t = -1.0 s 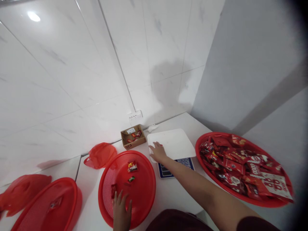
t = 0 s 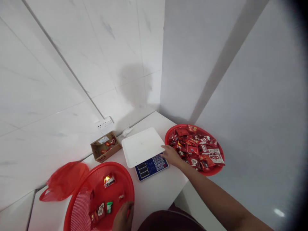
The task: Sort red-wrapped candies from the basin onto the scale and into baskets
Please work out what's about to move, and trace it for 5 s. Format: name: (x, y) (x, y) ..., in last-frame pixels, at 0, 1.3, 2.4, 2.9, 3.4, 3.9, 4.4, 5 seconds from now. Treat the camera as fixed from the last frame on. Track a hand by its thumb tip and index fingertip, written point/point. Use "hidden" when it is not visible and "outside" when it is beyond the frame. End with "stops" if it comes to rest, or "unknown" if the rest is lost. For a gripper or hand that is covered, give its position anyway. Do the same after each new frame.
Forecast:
red perforated basket: (100, 202) (101, 201) (97, 209) stops
dark red packet with pale print: hidden hidden hidden (156, 149) (151, 167) (144, 193) (144, 193) (141, 197)
red and yellow packet: hidden hidden hidden hidden hidden hidden (190, 149) (177, 153)
left hand: (133, 206)/(134, 204) (134, 203)/(136, 200) (133, 203)/(134, 199) (131, 209)/(131, 205) (142, 185)/(144, 184) (142, 187)/(141, 188) (142, 188)/(140, 190) (138, 192)/(138, 194)
right hand: (162, 154)/(160, 147) (186, 151)/(186, 151) (187, 138)/(189, 135) (153, 144)/(155, 143) (139, 180)/(134, 174) (191, 157)/(189, 147) (193, 148)/(192, 150) (176, 148)/(175, 149)

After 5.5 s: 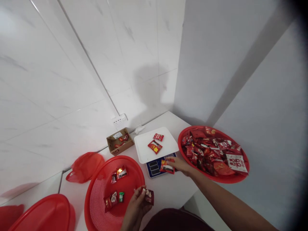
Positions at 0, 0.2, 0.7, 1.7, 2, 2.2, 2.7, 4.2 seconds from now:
dark red packet with pale print: (149, 196) (150, 196) (149, 200) (139, 209) (136, 215) (138, 220) (146, 221) (167, 188)
red and yellow packet: (168, 166) (162, 183) (153, 187) (145, 190) (145, 195) (148, 199) (157, 201) (177, 164)
white packet with red characters: (236, 163) (236, 163) (236, 163) (156, 154) (146, 150) stops
left hand: (146, 189)/(146, 188) (147, 186)/(148, 187) (152, 180)/(153, 181) (143, 191)/(141, 188) (142, 198)/(140, 191) (148, 202)/(146, 194) (154, 199)/(155, 199) (166, 180)/(163, 179)
right hand: (165, 161)/(164, 160) (161, 180)/(156, 175) (182, 164)/(179, 158) (159, 154)/(158, 150) (156, 173)/(155, 170) (153, 203)/(151, 205) (159, 206)/(158, 206) (180, 167)/(178, 168)

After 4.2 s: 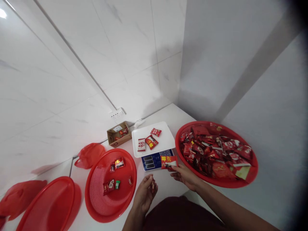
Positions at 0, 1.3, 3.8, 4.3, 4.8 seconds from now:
dark red packet with pale print: (153, 185) (137, 181) hidden hidden (143, 185)
red and yellow packet: (169, 162) (155, 174) hidden hidden hidden
left hand: (153, 177)/(151, 175) (139, 178)/(139, 171) unknown
right hand: (170, 165)/(170, 165) (159, 174)/(159, 177) (201, 146)/(201, 145) (200, 145)/(200, 144) (194, 148)/(192, 148)

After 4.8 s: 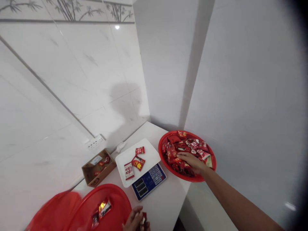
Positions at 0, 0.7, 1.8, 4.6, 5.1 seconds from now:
dark red packet with pale print: (143, 220) outside (145, 228) hidden hidden
tiny orange-red candy: hidden (155, 177) (148, 147) stops
plain red packet: hidden (138, 224) (152, 226) hidden hidden
left hand: (143, 209)/(141, 205) (133, 215)/(134, 216) (148, 225)/(147, 229) unknown
right hand: (176, 155)/(174, 156) (153, 173)/(152, 176) (147, 222)/(151, 223) (167, 169)/(169, 163) (158, 174)/(158, 167)

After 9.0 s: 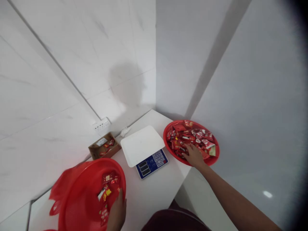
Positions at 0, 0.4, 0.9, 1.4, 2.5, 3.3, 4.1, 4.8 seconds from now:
red perforated basket: (92, 198) (88, 193) (89, 205) stops
red and yellow packet: hidden hidden hidden (157, 185) (144, 142) stops
small dark red candy: hidden hidden hidden hidden hidden (162, 177) (142, 153) (142, 153)
red patterned packet: hidden hidden hidden hidden hidden (148, 174) (142, 188) (153, 187)
red and white candy: hidden hidden hidden hidden hidden (157, 191) (147, 206) (145, 201)
left hand: (123, 199)/(121, 190) (123, 190)/(120, 181) (155, 184)/(153, 178) (158, 180)/(158, 180) (149, 187)/(147, 186) (149, 173)/(151, 168) (148, 189)/(148, 187) (150, 190)/(150, 194)
right hand: (183, 153)/(184, 144) (180, 150)/(178, 143) (181, 155)/(175, 148) (163, 182)/(161, 178) (187, 147)/(184, 142) (159, 183)/(154, 176) (148, 172)/(145, 167) (154, 184)/(155, 185)

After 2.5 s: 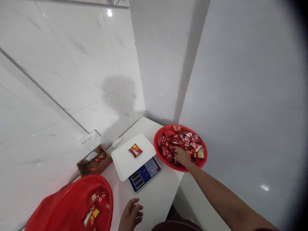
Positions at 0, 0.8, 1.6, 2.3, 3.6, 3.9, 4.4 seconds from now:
small dark red candy: hidden (149, 190) (130, 166) stops
red patterned packet: hidden (136, 188) (131, 206) (142, 202) (143, 156) stops
red and white candy: hidden (145, 206) (136, 226) (135, 220) (138, 215) (141, 217) (140, 204)
left hand: (139, 202)/(138, 201) (137, 186)/(140, 180) (137, 206)/(138, 202) (140, 206)/(141, 210) (143, 217)/(141, 212) (145, 216)/(140, 215) (138, 206)/(139, 206)
right hand: (176, 153)/(173, 148) (147, 197)/(142, 189) (137, 185)/(136, 180) (144, 198)/(145, 199) (138, 200)/(137, 197) (141, 212)/(141, 209) (141, 201)/(144, 202)

